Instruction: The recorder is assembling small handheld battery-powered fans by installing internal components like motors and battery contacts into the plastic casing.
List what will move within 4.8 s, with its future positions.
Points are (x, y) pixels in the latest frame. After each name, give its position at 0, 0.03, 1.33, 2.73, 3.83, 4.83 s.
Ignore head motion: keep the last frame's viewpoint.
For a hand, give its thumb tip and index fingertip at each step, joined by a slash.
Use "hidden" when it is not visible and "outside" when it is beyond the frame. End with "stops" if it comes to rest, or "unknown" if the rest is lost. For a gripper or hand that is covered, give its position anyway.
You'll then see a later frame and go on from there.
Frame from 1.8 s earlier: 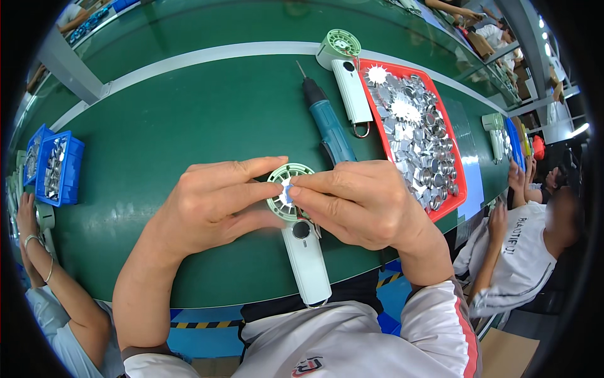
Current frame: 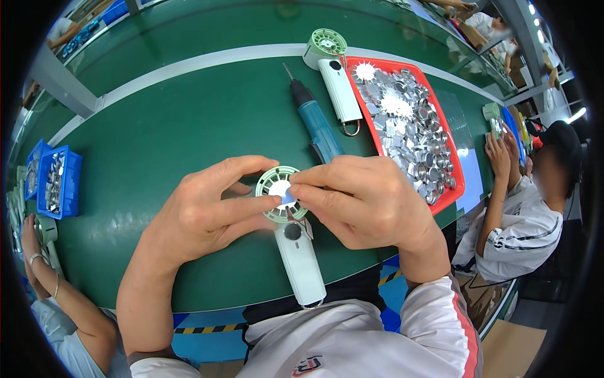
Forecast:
white handheld fan with green head: (293, 236) (294, 236) (291, 238) (271, 228) (279, 225) (280, 226)
small blue square pad: (288, 196) (288, 196) (287, 196) (269, 187) (287, 196) (287, 196)
left hand: (267, 219)/(280, 195) (267, 219)/(280, 195) (273, 238)/(279, 193) (252, 215)/(255, 183) (256, 211)/(261, 182) (256, 212)/(262, 186)
right hand: (310, 200)/(297, 186) (312, 199)/(297, 185) (307, 209)/(286, 196) (286, 207)/(281, 195) (394, 143)/(393, 137) (353, 136)/(349, 119)

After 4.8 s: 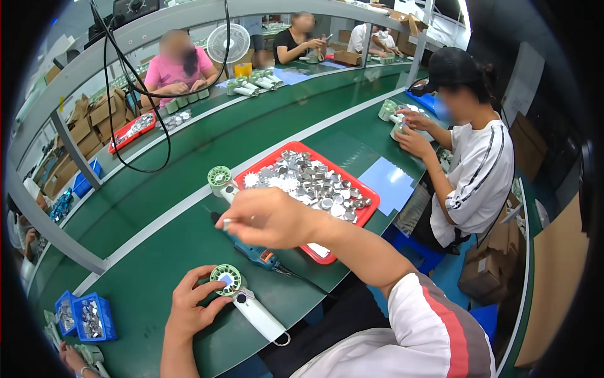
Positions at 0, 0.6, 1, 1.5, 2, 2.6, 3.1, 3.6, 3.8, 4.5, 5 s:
white handheld fan with green head: (247, 303) (250, 302) (258, 295) (260, 293) (258, 297) (250, 302) stops
small square metal plate: (227, 224) (243, 253) (248, 252) (247, 243) (246, 249) (235, 260) (232, 266) (230, 272) (232, 267) stops
left hand: (229, 301)/(222, 283) (238, 301)/(230, 283) (245, 293)/(237, 279) (247, 292)/(239, 278) (245, 293)/(238, 280) (235, 297)/(228, 281) (236, 300)/(219, 277) (238, 303)/(221, 281) (237, 301)/(219, 283) (236, 300)/(219, 283) (236, 299)/(228, 281)
right hand: (232, 233)/(224, 226) (247, 249)/(232, 255) (255, 261)/(235, 249) (255, 248)/(245, 241) (252, 251)/(239, 242) (241, 263)/(225, 255) (238, 266)/(223, 257) (240, 271)/(223, 264) (239, 265)/(224, 259) (239, 272)/(224, 264) (239, 267)/(225, 258)

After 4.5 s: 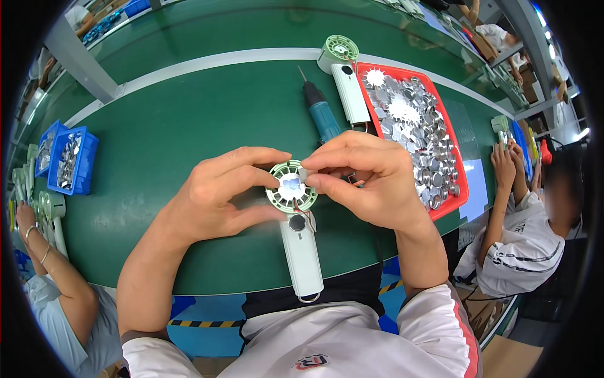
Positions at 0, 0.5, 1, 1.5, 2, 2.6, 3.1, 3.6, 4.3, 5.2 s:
small square metal plate: (307, 174) (311, 170) (313, 185) (311, 186) (311, 183) (301, 185) (292, 185) stops
left hand: (281, 213)/(276, 182) (281, 212)/(291, 187) (283, 219)/(293, 185) (282, 213)/(290, 186) (283, 215)/(291, 185) (286, 214)/(291, 175) (287, 215)/(275, 183) (286, 216)/(273, 185) (286, 215)/(285, 184) (283, 215)/(284, 185)
right hand: (313, 183)/(303, 162) (318, 176)/(309, 154) (320, 182)/(312, 170) (320, 187)/(314, 173) (327, 192)/(315, 177) (322, 188)/(308, 179) (313, 189)/(301, 180) (314, 190)/(303, 185) (313, 191)/(302, 185) (335, 187)/(289, 165)

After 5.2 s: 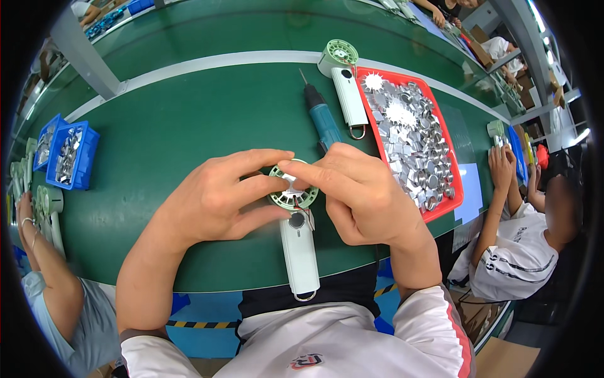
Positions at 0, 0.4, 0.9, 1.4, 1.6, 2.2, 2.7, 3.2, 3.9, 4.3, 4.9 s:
white handheld fan with green head: (298, 228) (286, 225) (275, 218) (265, 212) (265, 213) (264, 216) (268, 217) (270, 217) (293, 225) (295, 227) (299, 227)
small blue square pad: hidden hidden hidden hidden hidden hidden hidden hidden (474, 208) (344, 187) (294, 183)
left hand: (282, 213)/(285, 183) (271, 217)/(274, 173) (253, 204)/(259, 171) (240, 193)/(251, 167) unknown
right hand: (333, 186)/(290, 163) (288, 204)/(263, 166) (415, 221)/(418, 211) (450, 230)/(458, 213) (447, 228)/(457, 215) (450, 226)/(458, 220) (453, 226)/(459, 221) (457, 221)/(459, 217) (476, 210)/(476, 206) (361, 187)/(357, 174) (313, 191)/(299, 178)

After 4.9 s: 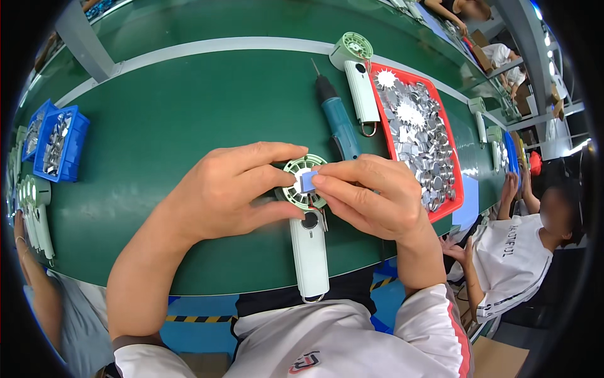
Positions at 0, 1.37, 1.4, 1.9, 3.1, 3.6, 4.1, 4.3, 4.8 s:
white handheld fan with green head: (310, 228) (309, 228) (309, 228) (310, 228) (305, 227) (307, 228) (304, 228) (306, 227) (297, 226)
small blue square pad: (309, 181) (309, 182) (310, 182) (311, 182) (319, 191) stops
small white wired square chip: hidden hidden hidden hidden (320, 216) (325, 181) (316, 187) (312, 185) (310, 182)
left hand: (295, 213)/(290, 179) (291, 217)/(296, 177) (291, 216)/(297, 178) (293, 214)/(298, 179) (284, 208)/(291, 176) (291, 206)/(297, 177) (291, 209)/(295, 180) (291, 207)/(295, 179) (287, 199)/(286, 172)
right hand: (325, 190)/(315, 176) (323, 193)/(313, 178) (322, 193)/(313, 178) (323, 192)/(315, 178) (318, 227)/(321, 207) (333, 174)/(322, 167) (319, 191)/(310, 180) (318, 186)/(311, 176) (307, 190)/(296, 174)

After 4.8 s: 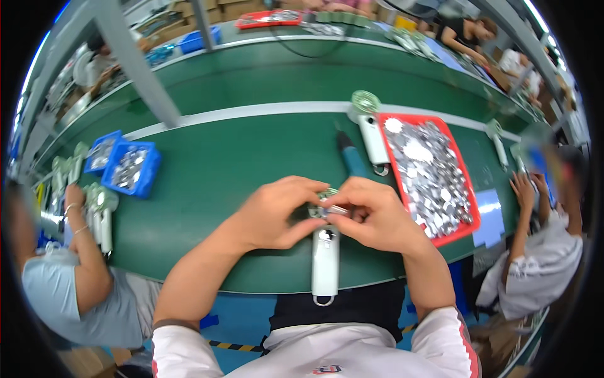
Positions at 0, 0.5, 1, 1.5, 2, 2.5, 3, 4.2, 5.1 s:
small white wired square chip: (337, 211) (342, 209) (346, 219) (345, 213) (335, 208) stops
left hand: (321, 224)/(320, 203) (317, 230)/(324, 205) (322, 229)/(319, 209) (324, 230)/(319, 209) (326, 226)/(322, 210) (327, 219)/(327, 204) (326, 220)/(329, 202) stops
right hand: (335, 217)/(327, 204) (336, 215)/(329, 204) (339, 223)/(333, 213) (346, 211)/(340, 202) (338, 209)/(337, 201) (339, 204)/(334, 189) (339, 207)/(335, 191) (343, 219)/(340, 206) (346, 217)/(340, 205)

